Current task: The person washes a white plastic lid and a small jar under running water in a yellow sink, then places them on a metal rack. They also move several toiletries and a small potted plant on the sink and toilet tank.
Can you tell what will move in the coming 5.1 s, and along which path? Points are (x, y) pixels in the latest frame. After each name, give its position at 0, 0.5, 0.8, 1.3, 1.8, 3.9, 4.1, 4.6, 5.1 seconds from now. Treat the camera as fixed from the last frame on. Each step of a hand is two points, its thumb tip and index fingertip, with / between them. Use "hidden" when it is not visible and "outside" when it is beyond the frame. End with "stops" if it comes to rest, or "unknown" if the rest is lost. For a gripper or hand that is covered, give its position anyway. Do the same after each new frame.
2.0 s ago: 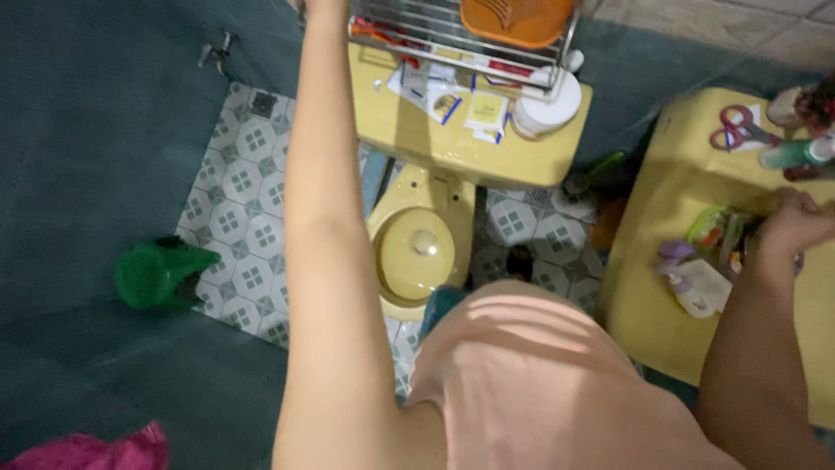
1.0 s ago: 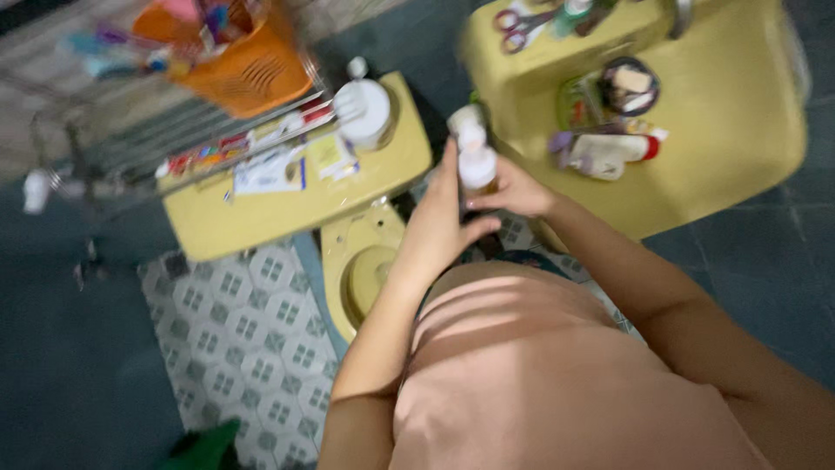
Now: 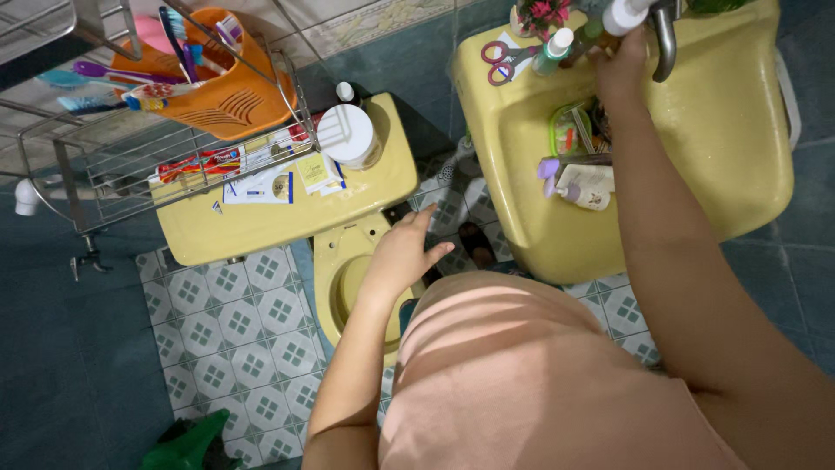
orange toothbrush basket: (215, 85) (215, 85) (215, 85) (215, 85) hidden (240, 89) (181, 122) (333, 197) (632, 194)
left hand: (451, 248)/(432, 203) (443, 250)/(426, 207) (441, 255)/(423, 214) (428, 290)/(408, 252) (385, 300)/(361, 263) (197, 97)/(178, 98) (145, 150)/(118, 142) (292, 256)/(277, 241) (611, 216)/(615, 194)
right hand: (594, 49)/(621, 12) (609, 48)/(616, 11) (614, 63)/(621, 26) (614, 126)/(638, 93) (587, 176)/(602, 147) outside outside (428, 212)/(408, 173) (682, 208)/(664, 211)

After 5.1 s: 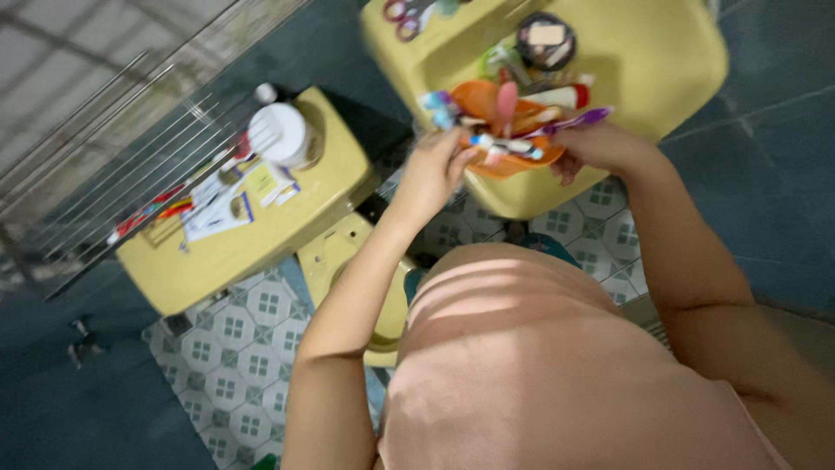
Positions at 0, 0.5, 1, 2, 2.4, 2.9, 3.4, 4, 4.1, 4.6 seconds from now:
orange toothbrush basket: (506, 128) (606, 53) (601, 59) (593, 66) stops
white bidet sprayer: hidden hidden hidden hidden hidden (48, 254) outside (212, 417) (243, 376) (195, 312)
left hand: (474, 152)/(466, 131) (563, 103)/(553, 63) (530, 113)/(518, 88) (278, 240)/(268, 235) (87, 282)/(92, 280) (23, 239)/(29, 249) outside (216, 376)/(185, 403) (262, 356)/(222, 364) (201, 304)/(212, 311)
right hand: (551, 127)/(543, 136) (639, 60)/(629, 59) (633, 78)/(637, 81) (427, 193)/(416, 172) (331, 253)/(313, 236) (337, 241)/(327, 223) (318, 222)/(305, 210) (260, 335)/(220, 332) (261, 348)/(240, 341) (201, 248)/(168, 252)

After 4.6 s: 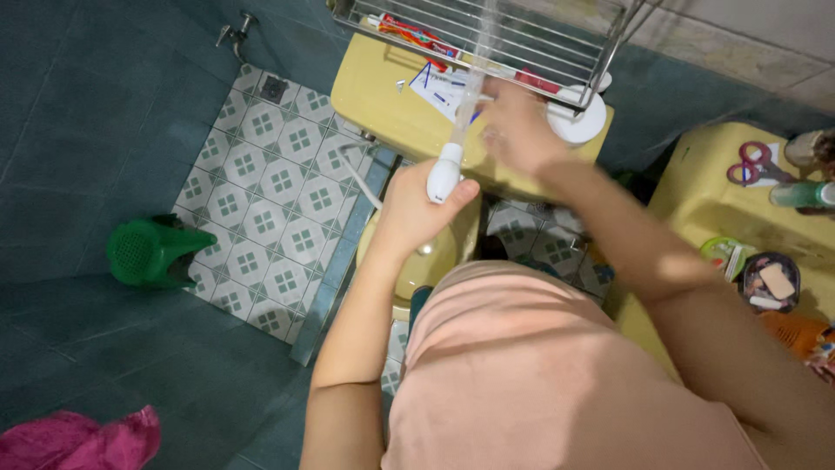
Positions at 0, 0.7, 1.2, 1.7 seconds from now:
white bidet sprayer: (445, 175) (454, 116) (437, 107) (385, 114)
left hand: (473, 185)/(448, 186) (470, 115)/(456, 131) (462, 104)/(452, 123) (403, 108)/(395, 131)
right hand: (486, 133)/(469, 107) (435, 37)/outside (478, 54)/outside (366, 27)/outside

